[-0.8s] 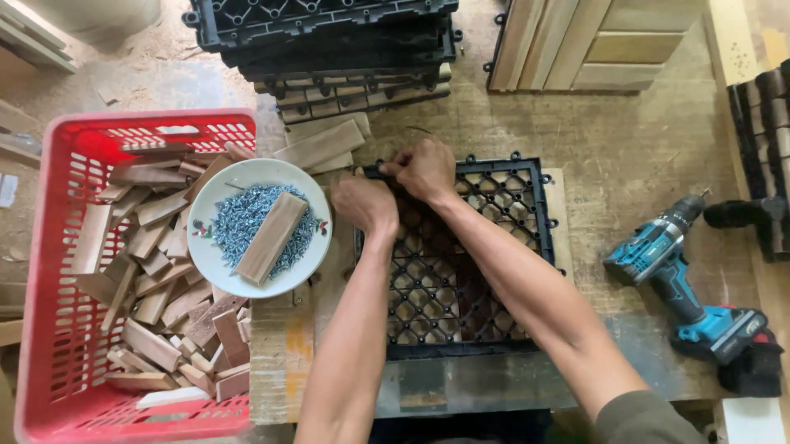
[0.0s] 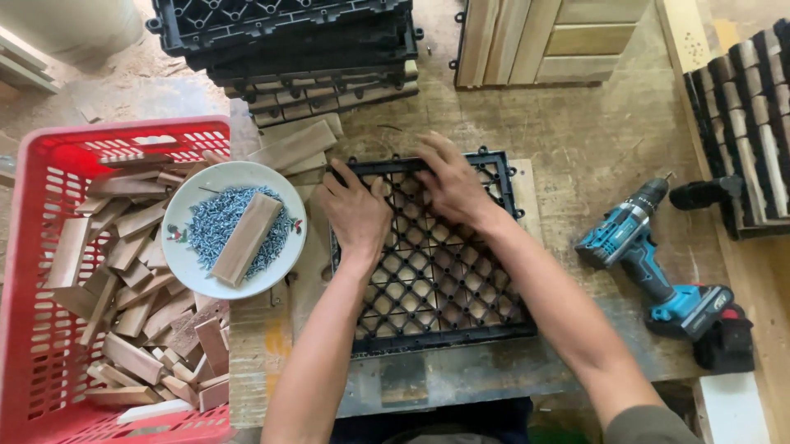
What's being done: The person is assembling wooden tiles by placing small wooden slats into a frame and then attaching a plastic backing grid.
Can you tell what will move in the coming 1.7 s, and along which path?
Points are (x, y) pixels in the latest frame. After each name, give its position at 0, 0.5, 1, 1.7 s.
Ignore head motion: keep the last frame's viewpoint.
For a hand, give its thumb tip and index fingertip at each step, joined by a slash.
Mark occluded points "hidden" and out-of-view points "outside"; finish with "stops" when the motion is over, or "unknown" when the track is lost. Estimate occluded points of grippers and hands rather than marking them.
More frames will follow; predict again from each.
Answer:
left hand: (378, 173)/(335, 162) (360, 196)/(339, 170) (353, 207)/(343, 182) (415, 235)/(367, 179)
right hand: (418, 174)/(410, 146) (454, 198)/(458, 160) (452, 214)/(459, 168) (462, 288)/(467, 235)

